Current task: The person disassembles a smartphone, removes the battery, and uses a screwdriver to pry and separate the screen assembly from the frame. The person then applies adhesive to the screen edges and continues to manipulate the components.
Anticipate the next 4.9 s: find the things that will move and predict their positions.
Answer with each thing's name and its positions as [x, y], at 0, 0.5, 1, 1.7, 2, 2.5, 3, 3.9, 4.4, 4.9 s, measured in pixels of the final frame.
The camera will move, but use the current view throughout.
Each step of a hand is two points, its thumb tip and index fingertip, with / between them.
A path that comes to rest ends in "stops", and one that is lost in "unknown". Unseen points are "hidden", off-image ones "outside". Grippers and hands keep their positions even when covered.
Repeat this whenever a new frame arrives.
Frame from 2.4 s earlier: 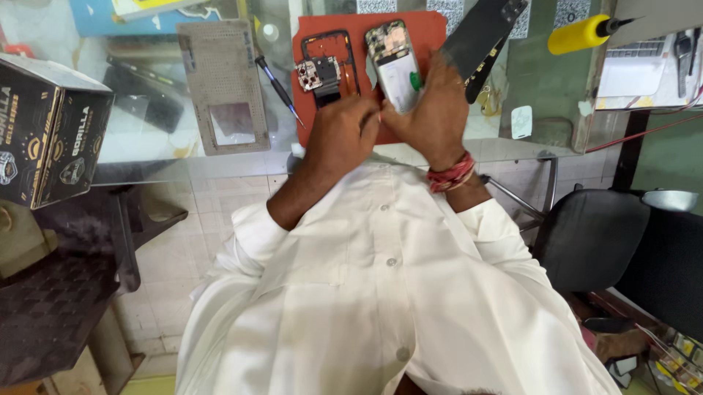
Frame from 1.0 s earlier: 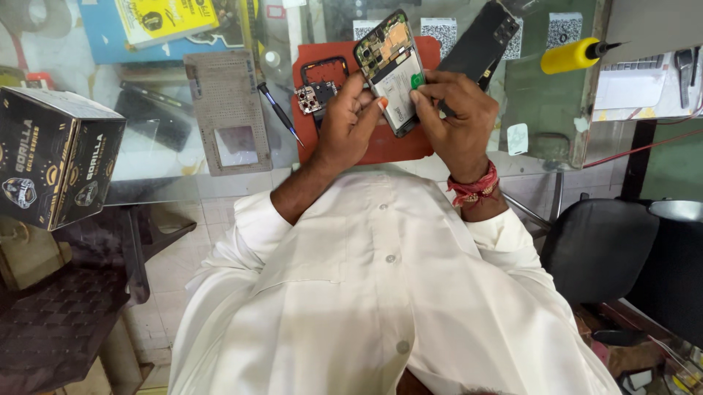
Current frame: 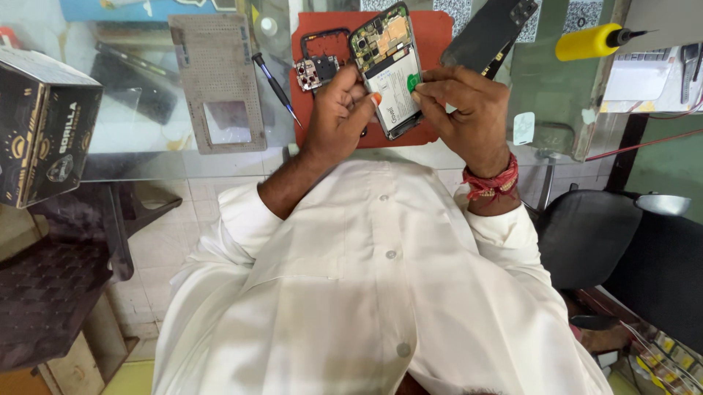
green battery pull tab: [414, 82] [411, 78] [406, 79] [406, 79] [402, 83] [402, 87] stops
left hand: [376, 95]/[381, 77] [371, 90]/[376, 62] [369, 96]/[374, 67] [371, 98]/[375, 78] [367, 96]/[371, 72] [370, 102]/[374, 85] [368, 101]/[374, 78] stops
right hand: [420, 93]/[424, 85] [422, 88]/[422, 84] [410, 91]/[417, 86] [407, 92]/[416, 86] [408, 94]/[412, 91] [404, 98]/[411, 93] [411, 97]/[415, 95] [405, 101]/[411, 98] [415, 98]/[414, 91] [405, 101]/[413, 94]

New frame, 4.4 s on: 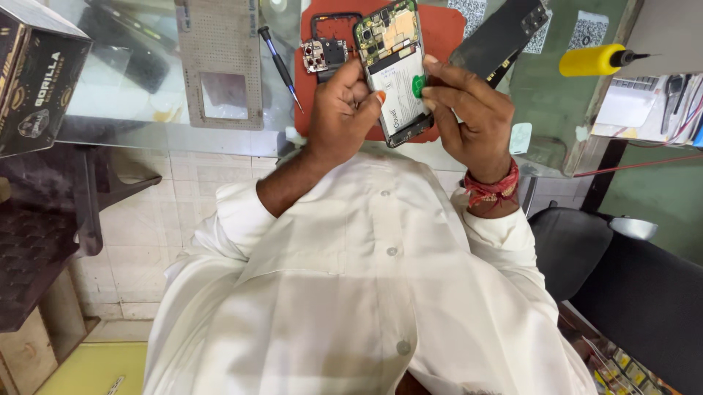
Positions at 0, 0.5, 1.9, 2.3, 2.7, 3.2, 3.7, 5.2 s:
opened smartphone with white battery: [394, 72] [393, 71] [392, 66] [389, 66] [375, 58] [393, 71] [393, 69] [389, 63]
green battery pull tab: [418, 86] [417, 85] [426, 76] [437, 68] [447, 62] hidden hidden hidden
left hand: [379, 94]/[386, 69] [380, 96]/[388, 70] [379, 89]/[387, 68] [377, 85]/[381, 64] [361, 78]/[365, 61] [376, 94]/[383, 77] [379, 95]/[386, 75] [373, 85]/[379, 66]
right hand: [428, 96]/[428, 89] [418, 98]/[427, 92] [432, 78]/[438, 77] [453, 80]/[456, 77] [461, 59]/[456, 55] [455, 87]/[458, 63] [415, 77]/[429, 69] [462, 99]/[471, 90]

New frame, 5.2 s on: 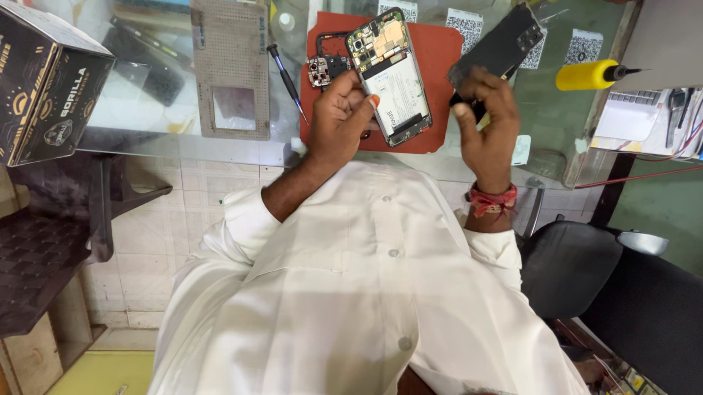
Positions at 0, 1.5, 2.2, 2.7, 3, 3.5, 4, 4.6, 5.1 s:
opened smartphone with white battery: [390, 77] [386, 74] [391, 72] [395, 76] [392, 75] [383, 65] [376, 67] [261, 56] [212, 66]
left hand: [374, 97]/[380, 79] [379, 82]/[382, 59] [377, 85]/[378, 44] [366, 80]/[384, 52] [383, 95]/[379, 50] [361, 73]/[377, 39] [349, 67]/[376, 32] [224, 66]/[264, 20] [189, 90]/[204, 31]
right hand: [460, 110]/[468, 100] [418, 106]/[419, 105] [408, 106]/[423, 91] [410, 110]/[429, 104] [410, 113]/[427, 106] [379, 134]/[392, 104] [388, 132]/[385, 128] [340, 121]/[345, 111] [274, 92]/[282, 84]

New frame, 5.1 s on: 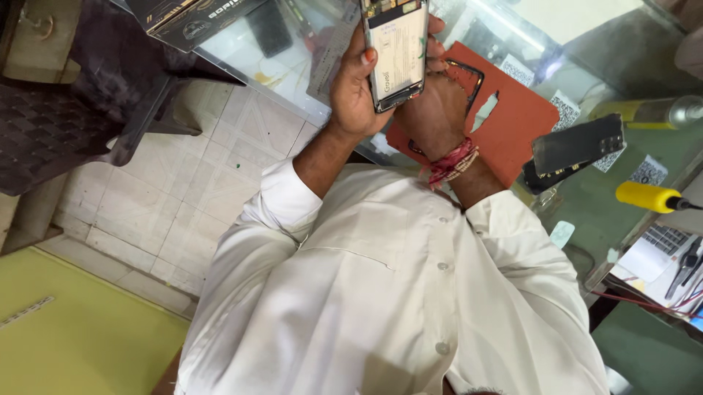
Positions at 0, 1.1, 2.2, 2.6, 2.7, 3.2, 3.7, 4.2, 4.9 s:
opened smartphone with white battery: [397, 42] [434, 46] [438, 49] [441, 52] [440, 52] [457, 61] [468, 63] [456, 61] [456, 58]
blue and black precision screwdriver: hidden [478, 124] [461, 158] [457, 174] [456, 176] [491, 137] [486, 140] [468, 161] [460, 180]
left hand: [368, 52]/[405, 11] [401, 47]/[451, 19] [413, 41]/[451, 25] [417, 43]/[456, 33] [415, 42]/[451, 32] [433, 51]/[470, 39] [443, 57]/[481, 42] [436, 55]/[468, 43] [436, 48]/[468, 35]
right hand: [394, 87]/[404, 84] [449, 112]/[464, 107] [439, 117]/[447, 123] [441, 128]/[447, 132] [443, 129]/[447, 132] [453, 124]/[473, 122] [448, 127]/[470, 128] [435, 127]/[450, 129] [437, 129]/[450, 137]

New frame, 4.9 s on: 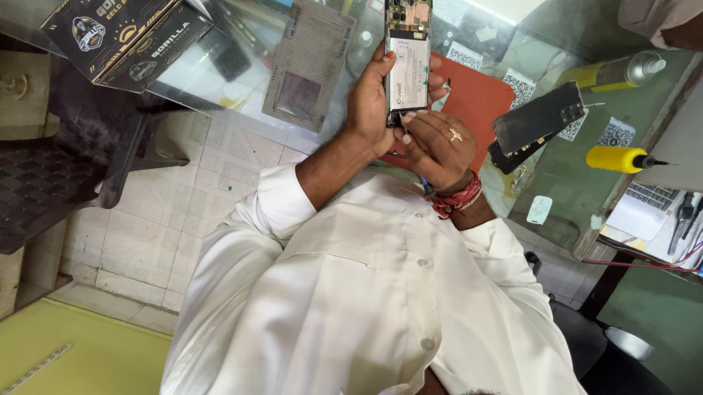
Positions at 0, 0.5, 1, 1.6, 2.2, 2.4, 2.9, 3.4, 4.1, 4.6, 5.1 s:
opened smartphone with white battery: [408, 60] [407, 63] [417, 69] [365, 58] [416, 68] [462, 73] [500, 125] [543, 143] [516, 98] [527, 99] [519, 63]
blue and black precision screwdriver: [423, 179] [427, 179] [438, 171] [466, 89] [440, 42] [451, 31] [511, 48] [511, 48] hidden hidden hidden
left hand: [386, 54]/[415, 37] [386, 56]/[422, 46] [388, 64]/[428, 47] [358, 72]/[367, 33] [404, 89]/[412, 54] [451, 93]/[453, 48] [496, 123]/[505, 103] [538, 135]/[552, 136] [515, 81]/[528, 103] [529, 75]/[540, 110] [510, 48]/[531, 72]
right hand: [397, 132]/[409, 138] [399, 132]/[410, 140] [399, 141]/[418, 141] [435, 115]/[481, 70] [406, 89]/[422, 49] [402, 94]/[407, 66] [478, 100]/[491, 84] [515, 217]/[522, 217] [496, 197]/[496, 195] [472, 205]/[465, 216] [540, 226]/[534, 231]

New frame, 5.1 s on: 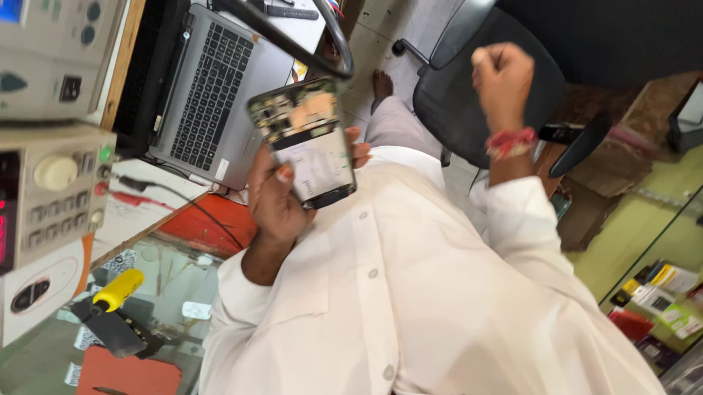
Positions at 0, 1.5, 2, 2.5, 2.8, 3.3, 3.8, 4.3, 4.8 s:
opened smartphone with white battery: [303, 143] [373, 41] [363, 68] [336, 150] [331, 147] [339, 101] [333, 97] [338, 79] [337, 82]
left hand: [285, 163]/[316, 115] [359, 48]/[374, 9] [346, 78]/[364, 38] [322, 165]/[334, 125] [318, 162]/[329, 122] [320, 109]/[343, 75] [317, 109]/[334, 71] [321, 93]/[335, 58] [319, 94]/[332, 58]
right hand: [478, 52]/[480, 61] outside outside outside outside outside outside outside outside

